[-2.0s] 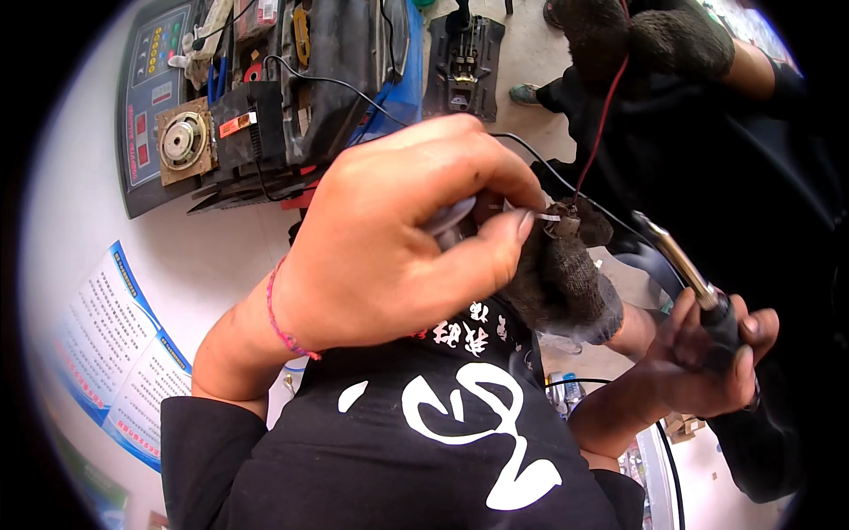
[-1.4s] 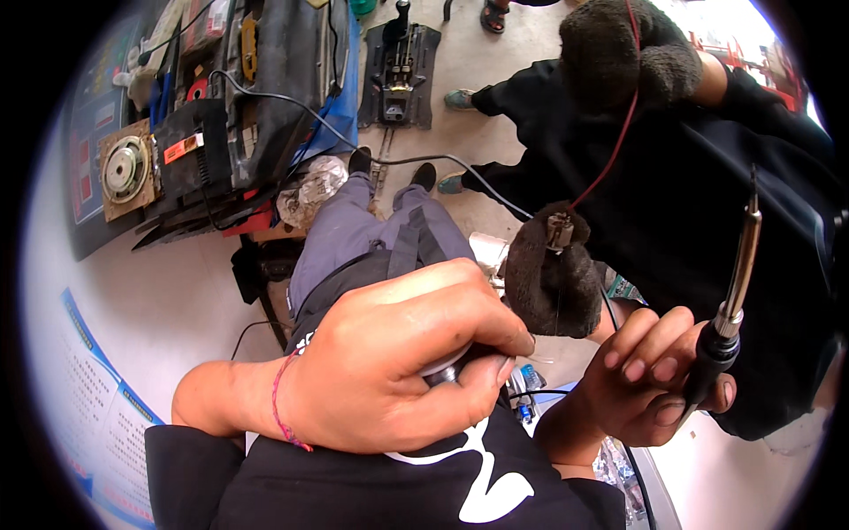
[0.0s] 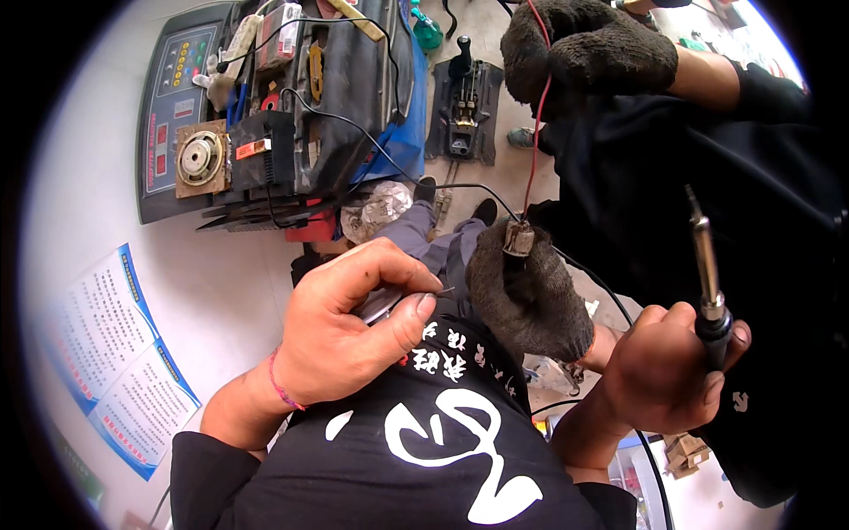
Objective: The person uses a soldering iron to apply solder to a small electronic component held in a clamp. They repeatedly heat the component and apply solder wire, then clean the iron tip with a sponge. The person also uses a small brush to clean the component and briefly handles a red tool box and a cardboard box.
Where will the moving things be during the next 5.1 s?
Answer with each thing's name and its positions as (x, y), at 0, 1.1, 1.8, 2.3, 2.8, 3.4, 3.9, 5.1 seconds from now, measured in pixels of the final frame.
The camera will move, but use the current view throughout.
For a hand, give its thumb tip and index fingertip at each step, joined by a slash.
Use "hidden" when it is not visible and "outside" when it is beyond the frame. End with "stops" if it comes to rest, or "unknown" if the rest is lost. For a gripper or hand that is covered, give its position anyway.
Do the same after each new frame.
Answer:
soldering iron with black handle: (712, 311) (731, 192) hidden (276, 42) (261, 119) (245, 120) (286, 58) (344, 35)
small spool of solder wire: (381, 305) hidden hidden hidden (251, 245) (253, 230) hidden hidden
left hand: (426, 310)/(423, 292) (321, 221)/(331, 218) (283, 171)/(292, 168) (267, 175)/(274, 172) (232, 218)/(236, 217) (232, 205)/(236, 201) (246, 211)/(249, 208) (257, 185)/(267, 165)
right hand: (718, 398)/(730, 331) (778, 294)/(720, 280) unknown

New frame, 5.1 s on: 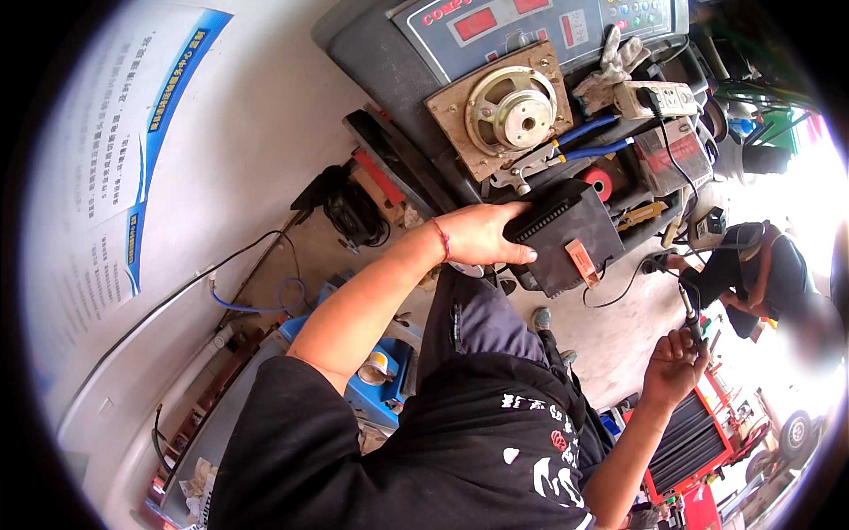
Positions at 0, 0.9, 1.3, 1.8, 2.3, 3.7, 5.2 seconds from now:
soldering iron with black handle: (692, 319) (657, 310) (665, 327) (662, 356) (678, 356) (638, 305) (660, 478)
small spool of solder wire: hidden hidden (498, 198) (561, 130) hidden (624, 173) (624, 173)
yellow utility knife: (641, 215) (641, 215) (641, 215) (641, 215) (641, 215) (629, 218) (674, 500)
left hand: (532, 259)/(527, 207) (526, 250)/(516, 206) (537, 194)/(535, 152) (585, 136)/(602, 113) (624, 178)/(618, 164) (630, 339)/(630, 317) (644, 495)/(659, 474)
right hand: (707, 341)/(696, 334) (687, 340)/(680, 323) (687, 355)/(680, 338) (679, 382)/(676, 366) (684, 391)/(686, 375) (642, 197)/(642, 195) (665, 492)/(682, 487)

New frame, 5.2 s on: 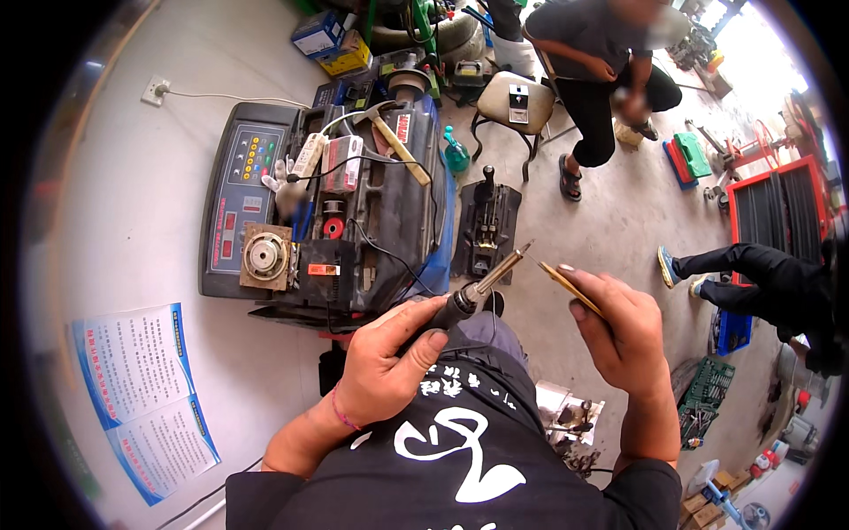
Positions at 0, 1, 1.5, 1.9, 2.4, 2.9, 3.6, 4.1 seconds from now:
soldering iron with black handle: (463, 301) (472, 283) (480, 284) (482, 292) (461, 284) (462, 276) (483, 281) (487, 275)
yellow utility knife: (572, 289) (608, 279) (613, 275) (576, 258) (559, 221) (557, 212) (571, 244) (585, 239)
left hand: (446, 337)/(448, 300) (457, 320)/(453, 280) (464, 312)/(456, 279) (446, 287)/(467, 305) (427, 285)/(465, 307) (430, 289)/(463, 299) (469, 323)/(468, 276) (467, 312)/(469, 277)
right hand: (580, 299)/(575, 262) (603, 291)/(601, 255) (600, 297)/(606, 264) (578, 263)/(586, 238) (568, 233)/(575, 204) (568, 236)/(574, 205) (595, 255)/(605, 225) (603, 263)/(611, 233)

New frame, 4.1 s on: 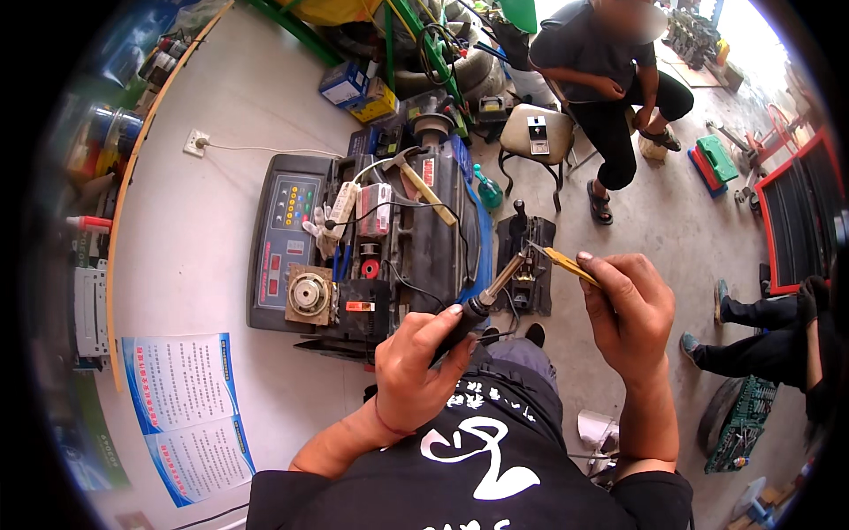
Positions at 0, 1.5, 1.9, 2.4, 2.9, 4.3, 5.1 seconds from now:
soldering iron with black handle: (478, 306) (465, 297) (468, 304) (469, 310) (471, 308) (473, 294) (394, 289)
yellow utility knife: (572, 266) (596, 262) (550, 254) (536, 272) (552, 254) (570, 237) (476, 201)
left hand: (465, 339)/(457, 309) (442, 323)/(466, 302) (435, 326)/(470, 319) (435, 331)/(465, 316) (438, 331)/(466, 317) (456, 334)/(450, 303) (378, 320)/(384, 300)
right hand: (587, 288)/(584, 258) (593, 289)/(587, 278) (554, 268)/(563, 248) (562, 280)/(571, 259) (569, 275)/(579, 251) (568, 261)/(574, 240) (493, 220)/(500, 215)

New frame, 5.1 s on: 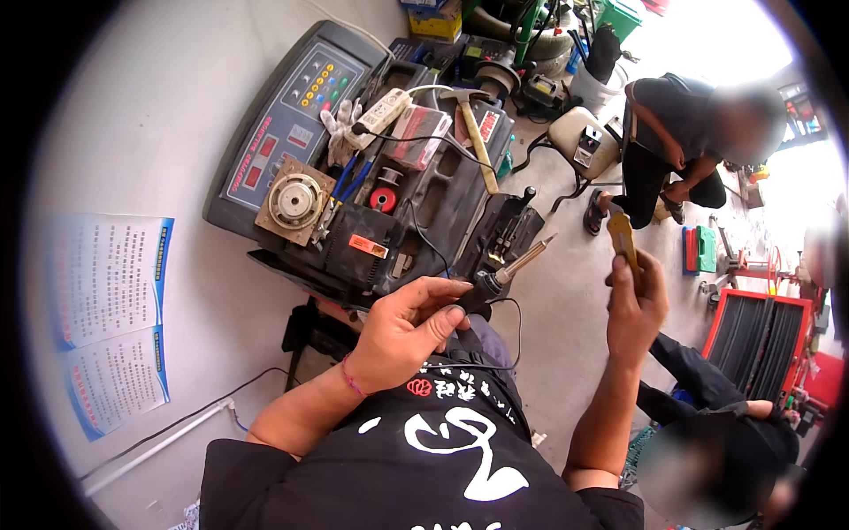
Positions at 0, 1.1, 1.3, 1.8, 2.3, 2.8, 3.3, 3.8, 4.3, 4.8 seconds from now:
soldering iron with black handle: (491, 285) (339, 238) (374, 221) (434, 230) (439, 241) (413, 234) (397, 228) (383, 229) (357, 233) (360, 230)
black vented plastic box: (363, 246) (363, 246) (363, 246) (373, 250) (361, 258) (369, 256) (358, 247) (358, 252) (348, 255) (356, 254)
yellow utility knife: (624, 244) (401, 199) stops
small flat orange box: (369, 246) (369, 246) (369, 246) (369, 246) (369, 246) (369, 246) (363, 261) (348, 260) (327, 259) (342, 249)
left hand: (459, 316)/(465, 288) (357, 270)/(358, 250) (355, 262)/(355, 244) (349, 255)/(343, 237) (342, 262)/(338, 239) (348, 262)/(347, 240) (365, 277)/(351, 248) (351, 272)/(341, 247) (332, 271)/(321, 247) (346, 260)/(334, 237)
right hand: (612, 260)/(614, 256) (374, 288)/(380, 269) (397, 271)/(400, 254) (418, 294)/(431, 283) (417, 302)/(429, 293) (399, 288)/(411, 280) (383, 278)/(389, 270) (367, 274)/(386, 266) (356, 260)/(380, 264) (453, 317)/(460, 321)

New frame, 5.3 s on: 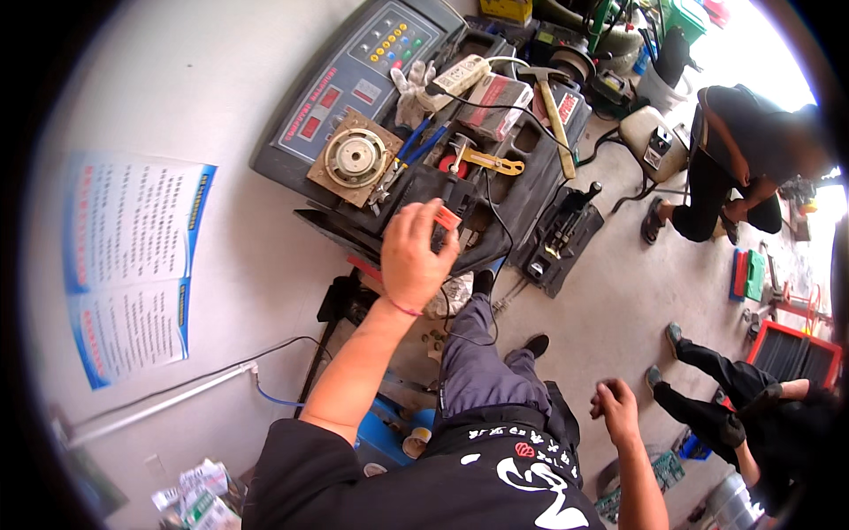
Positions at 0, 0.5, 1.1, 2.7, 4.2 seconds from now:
small flat orange box: (446, 217) (450, 201) (519, 187) (494, 172) hidden
left hand: (449, 229)/(436, 200) (456, 213)/(448, 195) (526, 197)/(518, 191) (414, 189)/(395, 185) (785, 394)/(788, 389)
right hand: (603, 387)/(600, 389) (659, 425)/(654, 426) (696, 365)/(691, 367) (670, 408)/(667, 411) (771, 429)/(768, 427)

